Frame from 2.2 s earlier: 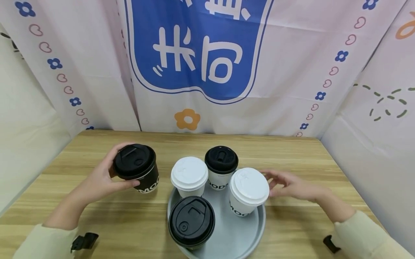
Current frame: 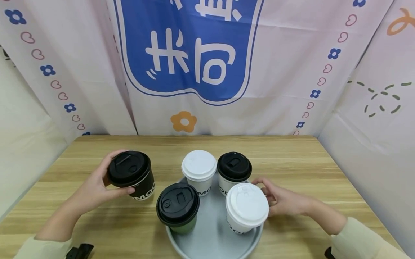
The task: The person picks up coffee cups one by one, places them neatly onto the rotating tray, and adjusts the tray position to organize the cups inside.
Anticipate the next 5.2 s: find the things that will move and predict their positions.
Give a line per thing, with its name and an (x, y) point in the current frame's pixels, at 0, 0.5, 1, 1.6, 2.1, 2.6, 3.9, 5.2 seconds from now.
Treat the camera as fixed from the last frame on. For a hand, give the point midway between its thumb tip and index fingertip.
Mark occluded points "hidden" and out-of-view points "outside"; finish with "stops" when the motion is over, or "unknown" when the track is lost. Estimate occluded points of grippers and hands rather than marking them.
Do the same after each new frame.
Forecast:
black coffee cup with black lid: (133, 175) (133, 175) (131, 176) (130, 176) (131, 177) (132, 177) (133, 179) (138, 182)
left hand: (126, 170) (126, 170) (124, 170) (123, 171) (124, 171) (124, 172) (125, 173) (130, 177)
right hand: (251, 198) (253, 207) (256, 202) (251, 191) (251, 195) (251, 197) (253, 204) (253, 208)

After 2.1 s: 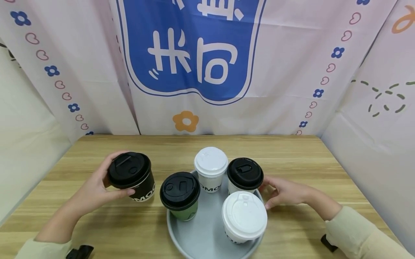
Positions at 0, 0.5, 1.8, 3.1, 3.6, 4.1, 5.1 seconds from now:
black coffee cup with black lid: (134, 176) (134, 177) (135, 178) (140, 182) (147, 190) (162, 202) hidden
left hand: (126, 171) (127, 171) (128, 172) (132, 177) (141, 185) (155, 196) unknown
right hand: (253, 195) (253, 197) (255, 204) stops

